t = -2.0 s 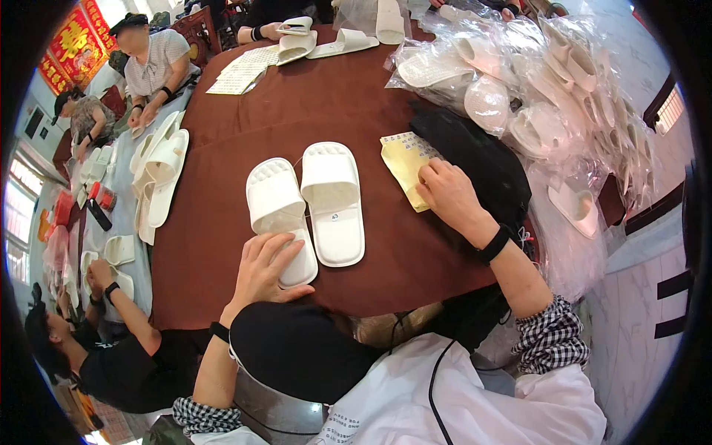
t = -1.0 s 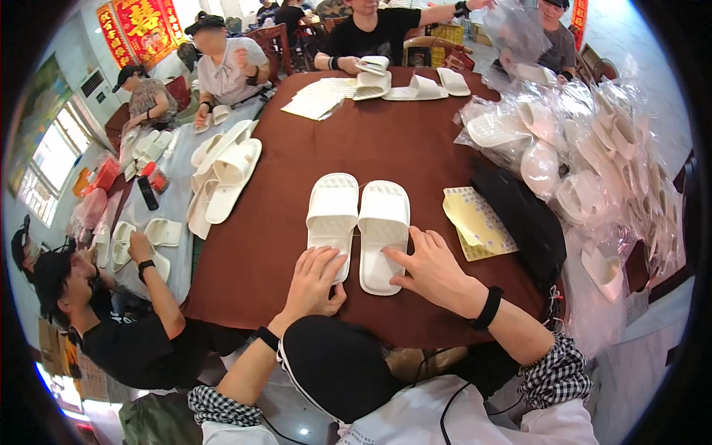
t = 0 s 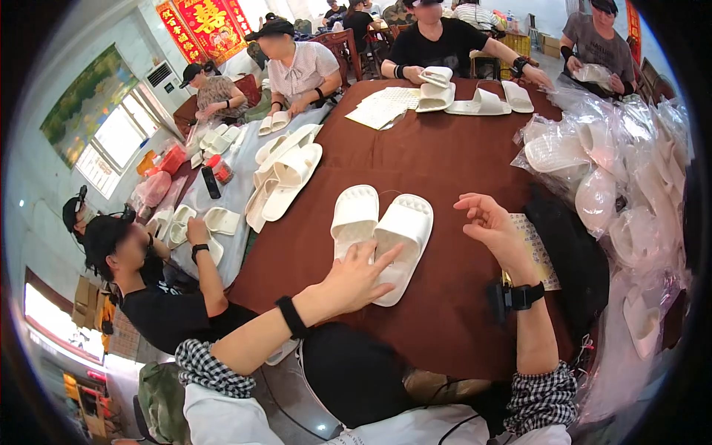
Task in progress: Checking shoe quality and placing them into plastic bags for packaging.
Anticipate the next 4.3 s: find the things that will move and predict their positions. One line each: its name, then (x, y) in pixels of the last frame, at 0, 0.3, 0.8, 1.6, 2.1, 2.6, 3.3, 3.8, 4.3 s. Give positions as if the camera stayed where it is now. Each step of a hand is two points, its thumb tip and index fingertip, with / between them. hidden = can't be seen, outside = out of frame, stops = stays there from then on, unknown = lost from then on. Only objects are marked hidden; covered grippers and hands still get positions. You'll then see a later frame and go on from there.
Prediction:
pair of white slippers: (380, 236) (387, 233) (379, 220) (296, 177) (306, 179) stops
left hand: (390, 289)/(399, 247) (418, 285)/(426, 243) (407, 268)/(406, 243) (302, 202)/(301, 185) (394, 241)/(392, 220) (390, 240)/(389, 216) (409, 245)/(407, 222) (412, 246)/(410, 222) (418, 245)/(415, 226)
right hand: (469, 232)/(459, 209) (470, 232)/(462, 207) (461, 246)/(448, 236) (455, 253)/(442, 251) (453, 258)/(439, 252) (434, 247)/(425, 247) (539, 196)/(528, 159) (547, 174)/(536, 148) (558, 180)/(557, 146)

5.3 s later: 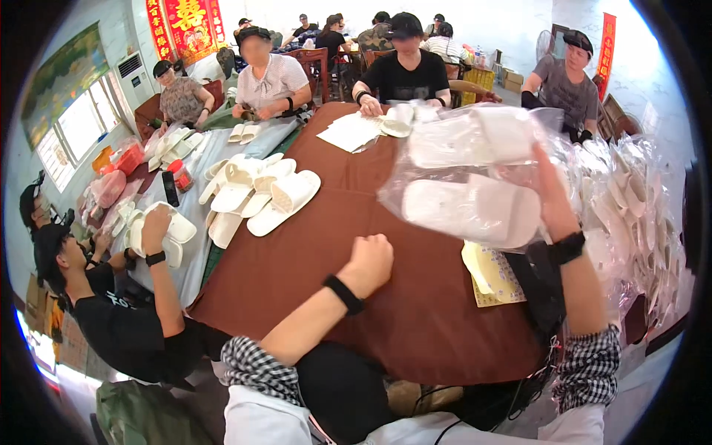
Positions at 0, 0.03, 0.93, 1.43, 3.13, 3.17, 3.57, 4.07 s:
pair of white slippers: (473, 175) (468, 179) (404, 234) (401, 252) (339, 261) (335, 260) (422, 279) (422, 279)
clear plastic bag: (467, 172) (460, 178) (392, 226) (391, 243) (565, 230) (569, 234) (579, 334) (580, 388)
left hand: (374, 265)/(369, 251) (370, 262)/(364, 254) (336, 251)/(338, 250) (350, 291)/(369, 261) (323, 288)/(329, 265) (319, 288)/(324, 267) (474, 305)/(486, 284) (634, 323)/(642, 287)
right hand: (535, 147)/(516, 144) (522, 156)/(504, 149) (446, 219)/(452, 189) (443, 216)/(443, 215) (652, 186)/(642, 175) (667, 199)/(658, 187) unknown

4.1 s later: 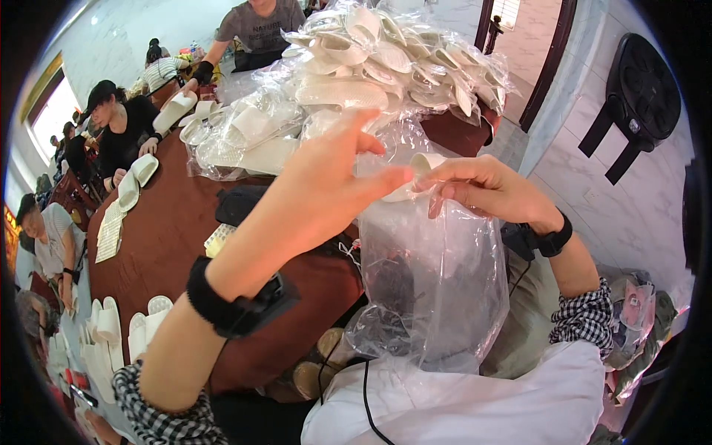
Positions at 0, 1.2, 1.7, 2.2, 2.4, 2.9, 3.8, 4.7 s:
pair of white slippers: (149, 329) (149, 329) (149, 329) (149, 329) (149, 329) (149, 329) (149, 329) (165, 351)
clear plastic bag: (428, 267) (444, 195) (423, 194) (430, 188) (429, 187) (407, 202) stops
single white slipper: (417, 176) (417, 176) (409, 180) (507, 138) (581, 97) (422, 177) (392, 167) (379, 174)
left hand: (393, 175)/(375, 125) (347, 175)/(354, 171) (373, 173)/(371, 156) (346, 197)/(348, 184) (353, 192)/(345, 189) (346, 185)/(346, 177) (316, 214)/(314, 196) (176, 394)/(152, 375)
right hand: (444, 193)/(416, 183) (478, 189)/(469, 171) (432, 186)/(436, 160) (528, 152)/(527, 145) (598, 121)/(583, 106) (441, 172)/(445, 147) (411, 161)/(415, 135) (247, 374)/(226, 368)

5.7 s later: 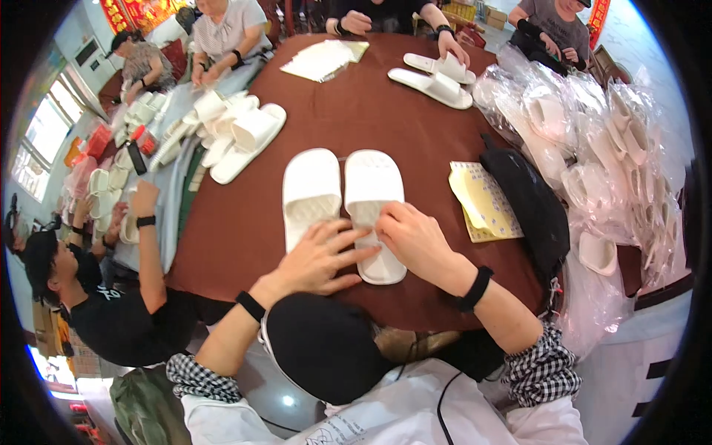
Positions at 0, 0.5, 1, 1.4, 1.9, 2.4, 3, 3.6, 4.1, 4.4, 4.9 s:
left hand: (355, 280)/(375, 251) (362, 280)/(379, 248) (354, 278)/(371, 241) (354, 279)/(368, 246) (356, 279)/(369, 246) (359, 277)/(375, 247) (356, 278)/(369, 246) (352, 270)/(367, 242) (313, 251)/(313, 240) (317, 254)/(320, 240) (321, 254)/(323, 242)
right hand: (386, 236)/(387, 230) (385, 240)/(387, 227) (380, 236)/(380, 222) (388, 241)/(389, 231) (479, 220)/(481, 217) (484, 230)/(483, 222) (479, 212)/(484, 211) (408, 226)/(410, 219) (331, 232)/(332, 227) (329, 231)/(333, 226) (328, 226)/(334, 220)

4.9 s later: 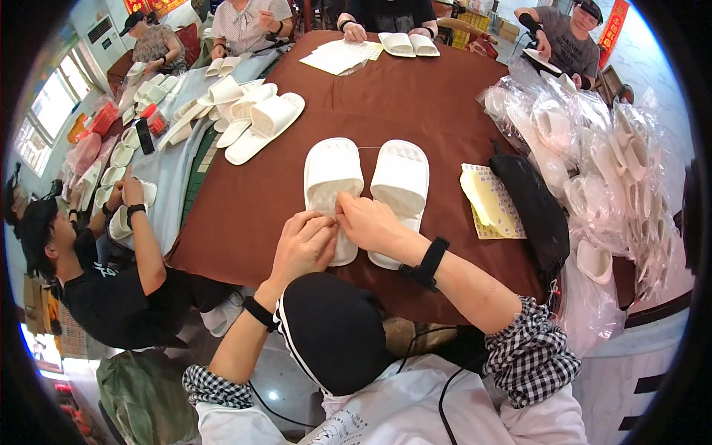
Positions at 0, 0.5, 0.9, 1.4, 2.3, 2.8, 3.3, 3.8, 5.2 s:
pair of white slippers: (366, 197) (368, 197) (369, 193) (371, 193) (377, 191) (373, 186) (339, 158) (324, 156) (245, 121)
left hand: (332, 240)/(335, 228) (333, 243)/(337, 232) (331, 243)/(336, 231) (332, 243)/(336, 233) (335, 254)/(337, 226) (315, 245)/(321, 210) (323, 217)/(313, 178) (311, 223)/(310, 184) (446, 193)/(449, 158)
right hand: (339, 214)/(345, 209) (342, 218)/(346, 210) (342, 217)/(346, 209) (343, 218)/(346, 211) (340, 213)/(343, 207) (407, 248)/(405, 217) (351, 211)/(356, 190) (416, 208)/(417, 183) (424, 226)/(434, 214)

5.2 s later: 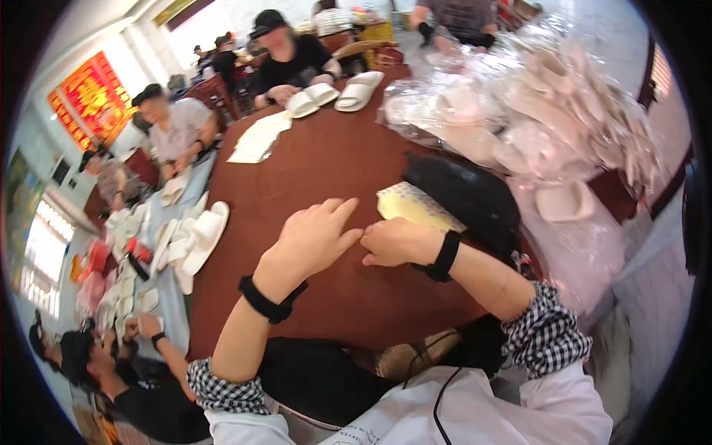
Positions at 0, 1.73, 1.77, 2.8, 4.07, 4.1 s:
pair of white slippers: (445, 108) (307, 200) (303, 203) (308, 220) (293, 240) (286, 247)
clear plastic bag: (441, 106) (311, 190) (307, 194) (278, 248) (311, 211) (307, 213)
left hand: (358, 235)/(352, 202) (326, 247)/(313, 215) (317, 249)/(309, 218) (228, 290)/(216, 279) (265, 282)/(252, 253) (261, 285)/(249, 256)
right hand: (368, 264)/(376, 249) (355, 198)/(352, 190) (352, 208)/(348, 199) (336, 189)/(336, 188) (361, 148)/(354, 135) (370, 139)/(361, 121)

